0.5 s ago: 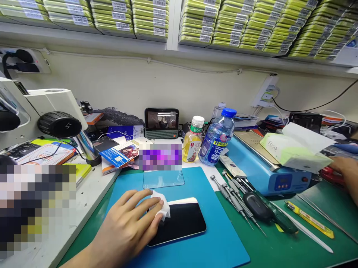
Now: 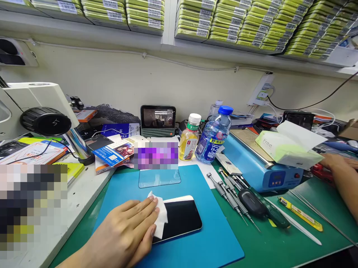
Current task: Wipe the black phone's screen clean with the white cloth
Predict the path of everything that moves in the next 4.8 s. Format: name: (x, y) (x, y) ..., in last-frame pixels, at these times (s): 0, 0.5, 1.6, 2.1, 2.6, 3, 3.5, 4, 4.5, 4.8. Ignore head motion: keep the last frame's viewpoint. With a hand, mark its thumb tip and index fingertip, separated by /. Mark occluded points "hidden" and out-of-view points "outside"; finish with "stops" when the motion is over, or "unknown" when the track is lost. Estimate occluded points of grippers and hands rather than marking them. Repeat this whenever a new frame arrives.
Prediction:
white cloth: (158, 214) (154, 224) (153, 248) (157, 241) (160, 229) (166, 221) (172, 225) (175, 228) (188, 224) (192, 218)
left hand: (151, 223)/(164, 210) (156, 219)/(158, 215) outside/(162, 228) outside/(162, 221) (182, 252)/(168, 209) (186, 247)/(173, 207) (190, 248)/(179, 211) (184, 247)/(183, 216) (191, 239)/(194, 213) (203, 233)/(199, 206)

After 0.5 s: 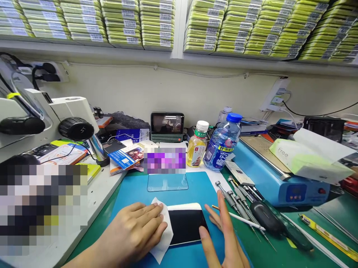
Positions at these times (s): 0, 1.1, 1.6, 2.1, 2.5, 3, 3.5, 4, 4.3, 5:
white cloth: (161, 229) (160, 254) (164, 247) (167, 236) (172, 228) (179, 233) (182, 236) (194, 234) (199, 228) (199, 217)
left hand: (163, 224)/(165, 221) outside/(168, 234) outside/(168, 228) (188, 263)/(175, 216) (192, 258)/(179, 214) (197, 261)/(186, 219) (190, 258)/(189, 225) (198, 251)/(201, 223) (210, 246)/(206, 216) (220, 240)/(212, 211)
right hand: (208, 221)/(222, 194) (207, 227)/(221, 197) (208, 228)/(220, 198) (206, 227)/(216, 197) (207, 227)/(217, 197) (208, 228)/(218, 198) (215, 228)/(214, 197) (216, 224)/(215, 197) (216, 224)/(217, 198) (216, 225)/(219, 198)

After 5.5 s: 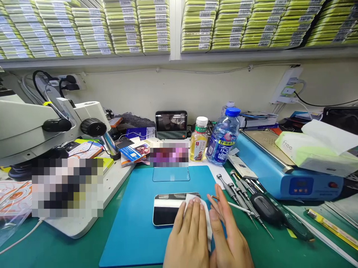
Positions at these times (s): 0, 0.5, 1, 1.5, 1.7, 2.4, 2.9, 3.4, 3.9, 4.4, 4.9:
white cloth: (197, 213) (196, 226) (194, 219) (187, 208) (182, 228) (175, 217) (167, 222) (162, 221) (165, 207) (169, 206) (177, 216)
left hand: (209, 230)/(205, 204) (211, 244)/(201, 214) (207, 241)/(197, 208) (205, 235)/(193, 198) (196, 252)/(186, 212) (190, 246)/(182, 206) (176, 243)/(173, 207) (171, 243)/(168, 207) (178, 232)/(171, 196) (183, 229)/(173, 194) (194, 252)/(181, 205)

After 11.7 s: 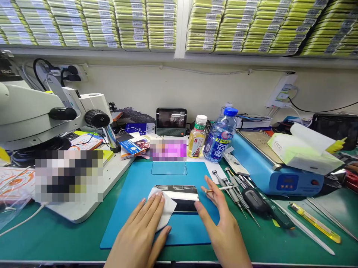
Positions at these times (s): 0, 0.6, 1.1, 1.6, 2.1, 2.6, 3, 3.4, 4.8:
white cloth: (163, 206) (162, 211) (165, 215) (176, 208) (182, 195) (190, 198) (194, 207) (197, 197) (190, 207)
left hand: (168, 224)/(168, 195) (167, 230)/(165, 200) (175, 238)/(167, 204) (187, 227)/(180, 198) (199, 212)/(185, 186) (209, 220)/(194, 191) (222, 252)/(198, 204) (222, 236)/(202, 192) (213, 252)/(192, 202)
right hand: (198, 197)/(206, 178) (201, 206)/(205, 179) (201, 207)/(206, 179) (201, 207)/(205, 179) (202, 207)/(205, 180) (203, 206)/(205, 179) (209, 209)/(206, 180) (210, 204)/(207, 179) (211, 199)/(210, 179)

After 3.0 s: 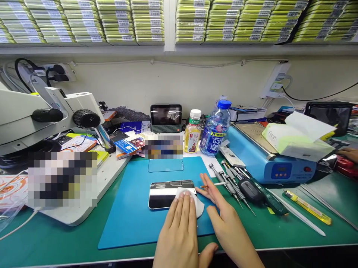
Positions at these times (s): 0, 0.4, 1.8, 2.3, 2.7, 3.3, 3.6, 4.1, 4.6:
white cloth: (191, 201) (194, 191) (187, 202) (185, 196) (170, 191) (167, 189) (162, 205) (158, 200) (162, 202)
left hand: (220, 243)/(195, 198) (220, 227)/(199, 186) (211, 243)/(190, 197) (207, 227)/(187, 190) (184, 210)/(173, 182) (180, 204)/(171, 179) (173, 227)/(167, 195) (165, 216)/(161, 189) (159, 214)/(165, 192)
right hand: (206, 202)/(203, 174) (207, 197)/(204, 173) (208, 192)/(207, 173) (208, 192)/(206, 174) (207, 192)/(206, 174) (207, 191)/(206, 173) (207, 193)/(206, 175) (207, 191)/(206, 174) (206, 194)/(204, 176)

